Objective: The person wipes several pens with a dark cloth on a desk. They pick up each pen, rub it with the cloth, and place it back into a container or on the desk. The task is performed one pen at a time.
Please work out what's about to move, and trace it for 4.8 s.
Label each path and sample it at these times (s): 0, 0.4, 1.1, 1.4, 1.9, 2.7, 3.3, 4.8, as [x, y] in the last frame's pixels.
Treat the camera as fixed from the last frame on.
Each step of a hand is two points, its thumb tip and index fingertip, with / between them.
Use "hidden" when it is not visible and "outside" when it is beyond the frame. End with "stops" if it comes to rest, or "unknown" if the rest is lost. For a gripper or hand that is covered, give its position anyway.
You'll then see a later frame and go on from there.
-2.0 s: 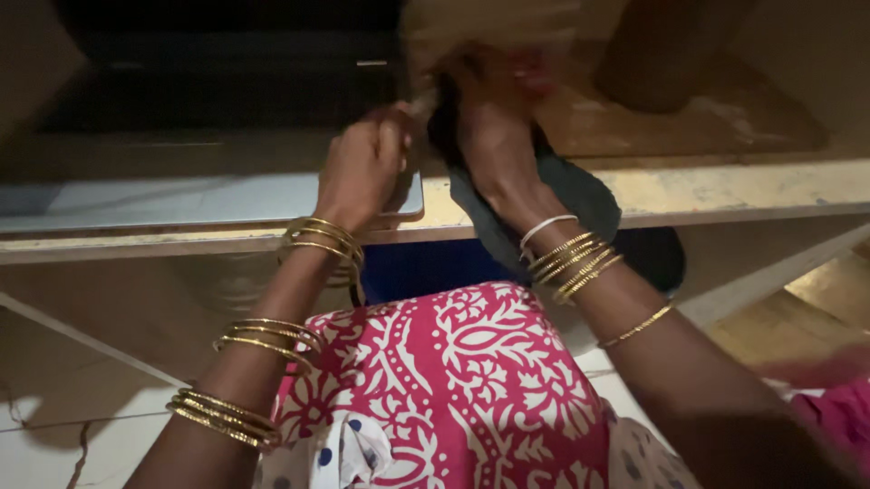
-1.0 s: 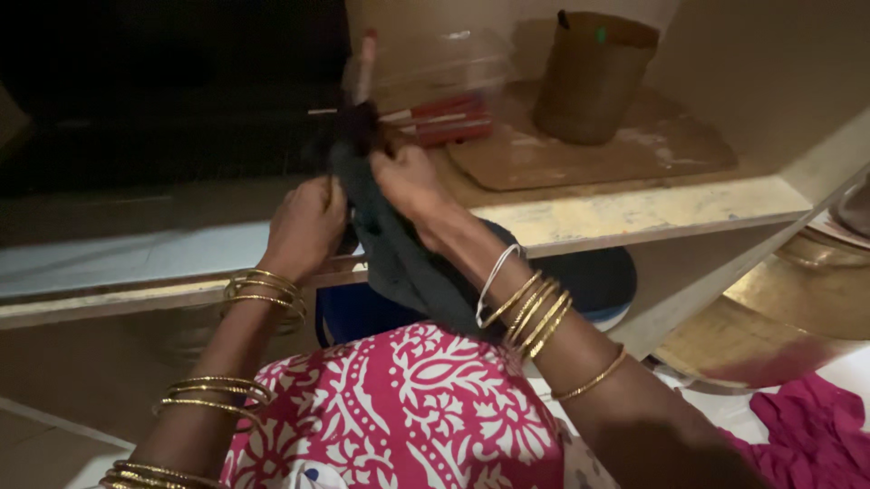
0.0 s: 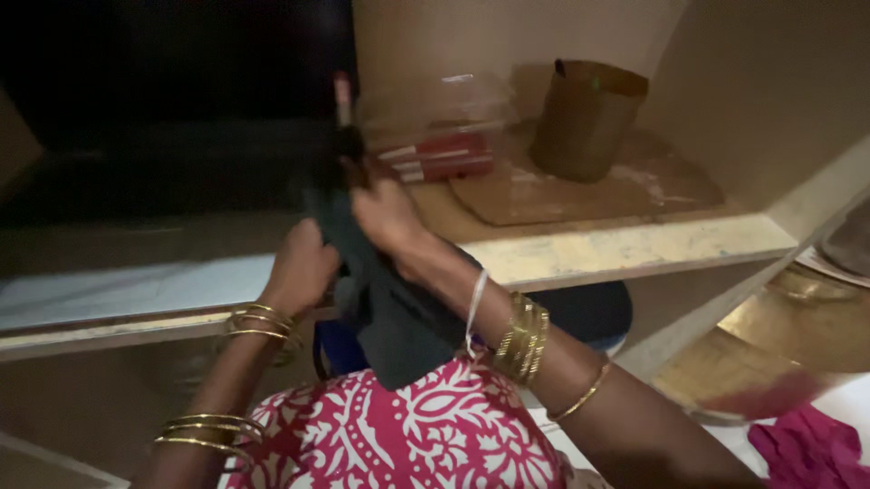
dark green cloth: [383, 285] [397, 288] [409, 296] [407, 300] [502, 229] [499, 234] [553, 248] [538, 209]
pale pen with red tip: [344, 122] [326, 183] [350, 212] [355, 209] [384, 175] [374, 195] [378, 211] [413, 105]
clear plastic lidded box: [435, 129] [435, 129] [435, 129] [435, 129] [435, 129] [435, 129] [435, 129] [447, 115]
left hand: [338, 229]/[338, 219] [306, 171]/[294, 162] [341, 212]/[345, 209] [343, 214]/[350, 207] [342, 204]/[355, 201] [352, 195]/[360, 238] [363, 215]/[365, 230] [401, 125]/[396, 75]
right hand: [359, 180]/[353, 171] [408, 211]/[398, 196] [421, 210]/[388, 183] [426, 217]/[404, 203] [576, 133]/[586, 134] [429, 204]/[417, 199] [443, 212]/[454, 190] [477, 111]/[471, 84]

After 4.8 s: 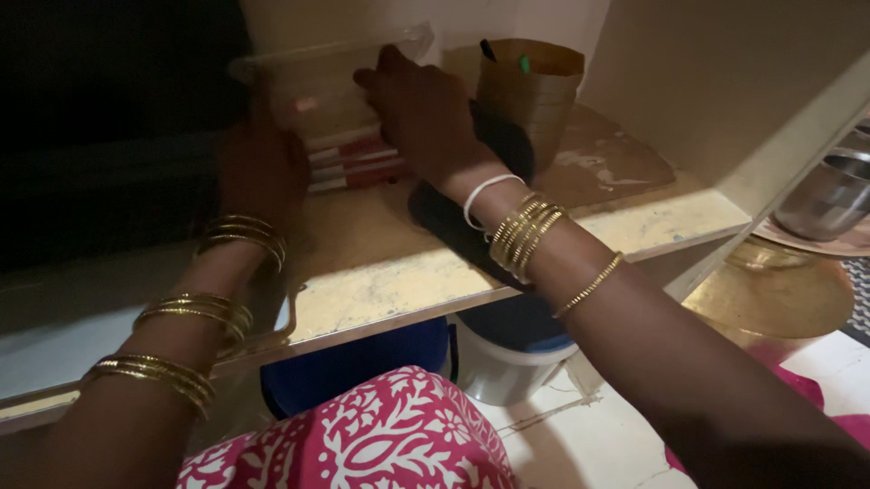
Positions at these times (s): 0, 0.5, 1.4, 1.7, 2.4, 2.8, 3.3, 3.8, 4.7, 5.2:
dark green cloth: [462, 211] [472, 230] [572, 147] [582, 142] [581, 141] [601, 135] [424, 290] [370, 251] [371, 235] [362, 236]
black pen with gold trim: [488, 50] [488, 50] hidden hidden outside [425, 57] [285, 164] [272, 217] stops
clear plastic lidded box: [340, 115] [351, 135] [308, 128] stops
left hand: [292, 131]/[272, 74] [282, 140]/[281, 128] [501, 116]/[499, 27] [498, 148]/[511, 20] [477, 64]/outside [414, 71]/outside [274, 214]/[261, 190] [238, 268]/[239, 259] [223, 247]/[239, 243] [229, 239]/[240, 248]
right hand: [375, 107]/[362, 76] [427, 107]/[420, 85] [522, 42]/[533, 15] [518, 45]/[490, 38] outside [472, 56]/[470, 14] [348, 128]/[353, 120] [227, 284]/[166, 241] [267, 241]/[254, 224] [250, 256]/[209, 214]

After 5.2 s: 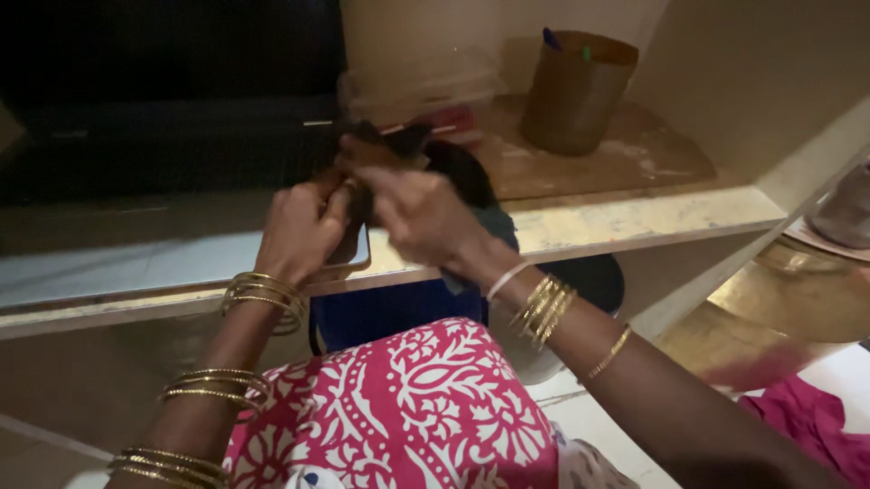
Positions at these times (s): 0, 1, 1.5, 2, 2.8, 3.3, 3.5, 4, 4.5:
dark green cloth: [469, 190] [485, 195] [469, 184] [476, 183] [481, 208] [423, 196] [422, 196] [425, 182] [473, 192]
black pen with gold trim: [356, 177] [376, 163] [353, 172] [357, 173] [365, 180] [380, 167] [381, 165] [370, 137] [359, 175]
left hand: [350, 183]/[351, 194] [347, 186]/[347, 185] [336, 168]/[350, 217] [324, 162]/[341, 211] [329, 166]/[344, 212] [337, 174]/[350, 210] [352, 187]/[358, 196] [334, 191]/[348, 191] [344, 175]/[358, 206]
right hand: [377, 195]/[350, 156] [425, 158]/[400, 118] [384, 197]/[363, 153] [404, 170]/[388, 130] [407, 148]/[393, 145] [434, 129]/[429, 129] [435, 125]/[430, 126] [455, 131]/[472, 97] [400, 183]/[367, 148]

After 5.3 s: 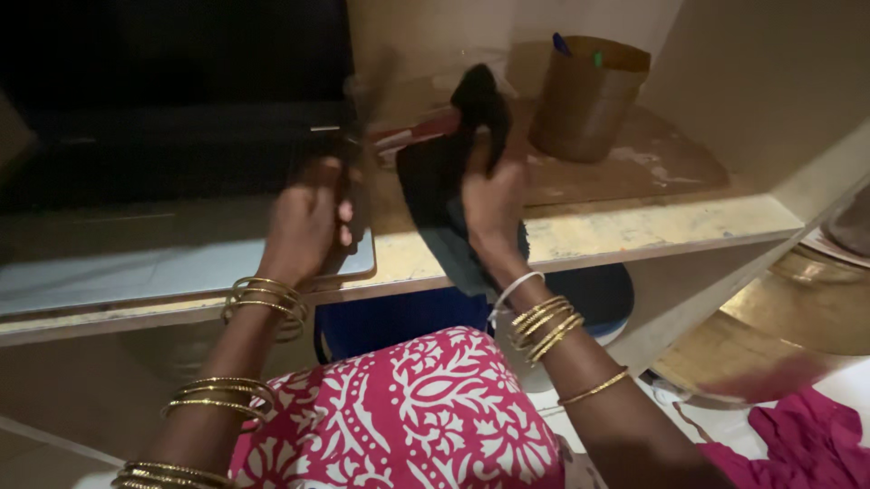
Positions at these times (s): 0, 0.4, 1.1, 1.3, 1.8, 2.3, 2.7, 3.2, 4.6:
dark green cloth: [442, 183] [477, 209] [488, 217] [488, 216] [459, 198] [486, 211] [490, 198] [442, 196] [447, 196]
black pen with gold trim: [360, 122] [342, 140] [313, 169] [300, 163] [390, 154] [376, 180] [379, 171] [388, 156] [405, 167]
left hand: [335, 167]/[358, 193] [350, 198]/[342, 190] [314, 160]/[306, 159] [310, 162]/[298, 156] [351, 197]/[363, 191] [351, 188]/[359, 189] [350, 190]/[361, 184] [356, 186]/[361, 207] [371, 194]/[372, 190]
right hand: [479, 129]/[495, 98] [374, 203]/[364, 158] [382, 202]/[380, 174] [399, 204]/[362, 160] [480, 141]/[478, 169] [397, 185]/[386, 144] [407, 166]/[393, 141] [453, 135]/[451, 113] [479, 126]/[491, 99]

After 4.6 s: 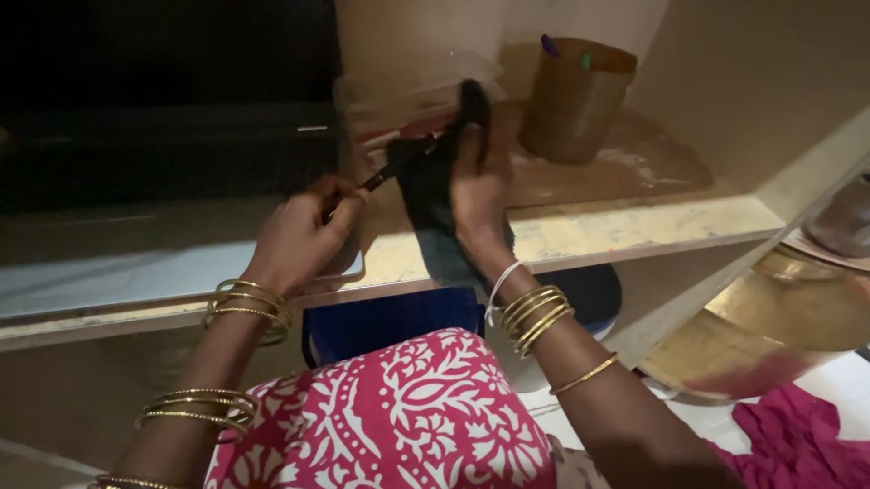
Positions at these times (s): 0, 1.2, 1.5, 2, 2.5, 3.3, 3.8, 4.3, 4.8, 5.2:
dark green cloth: [435, 197] [478, 215] [478, 213] [432, 185] [418, 205] [474, 215] [480, 212] [477, 216] [427, 194] [481, 198]
black pen with gold trim: [391, 168] [366, 169] [372, 167] [368, 151] [380, 150] [334, 181] [364, 170] [351, 176] [361, 155] [338, 167]
left hand: [357, 197]/[358, 191] [336, 202]/[331, 232] [337, 210]/[340, 208] [335, 205]/[342, 188] [346, 191]/[355, 204] [344, 180]/[333, 171] [322, 188]/[333, 173] [325, 189]/[332, 180] [314, 176]/[330, 170] [306, 164]/[323, 209]
right hand: [466, 126]/[478, 99] [392, 179]/[387, 140] [388, 189]/[378, 158] [451, 136]/[462, 123] [410, 150]/[405, 148] [393, 195]/[358, 143] [395, 187]/[382, 138] [391, 179]/[371, 142] [444, 138]/[449, 111] [382, 175]/[371, 149]

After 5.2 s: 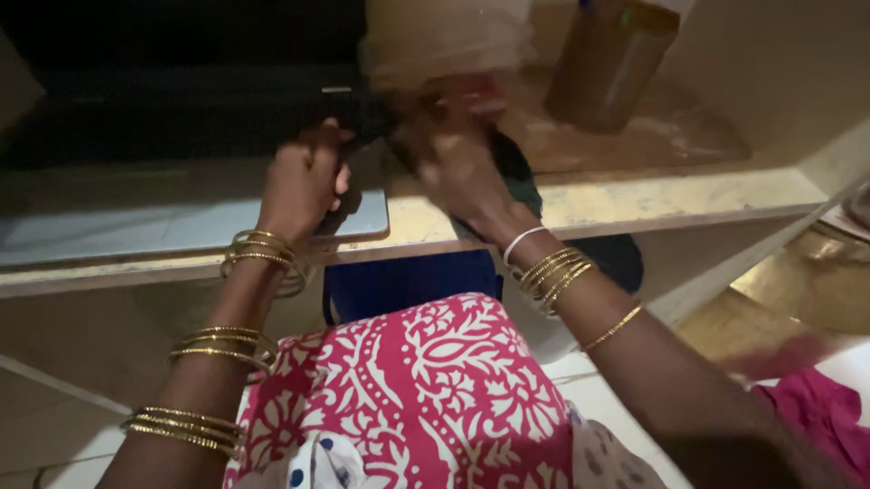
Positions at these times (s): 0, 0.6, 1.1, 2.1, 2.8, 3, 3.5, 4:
dark green cloth: [510, 170] [505, 175] [507, 179] [464, 159] [446, 170] [464, 167] [510, 180] [512, 193]
black pen with gold trim: [364, 133] [372, 140] [378, 135] [391, 118] [387, 152] [393, 135] [371, 146] [372, 159]
left hand: [332, 128]/[347, 176] [338, 130]/[356, 170] [339, 125]/[364, 166] [341, 130]/[362, 145] [354, 167]/[372, 149] [356, 167]/[368, 161] [352, 168]/[349, 156] [345, 176]/[356, 159]
right hand: [408, 143]/[398, 114] [431, 131]/[419, 89] [434, 123]/[422, 85] [497, 95]/[502, 65] [458, 102]/[465, 84] [524, 92]/[523, 73] [415, 153]/[401, 105] [416, 137]/[414, 113]

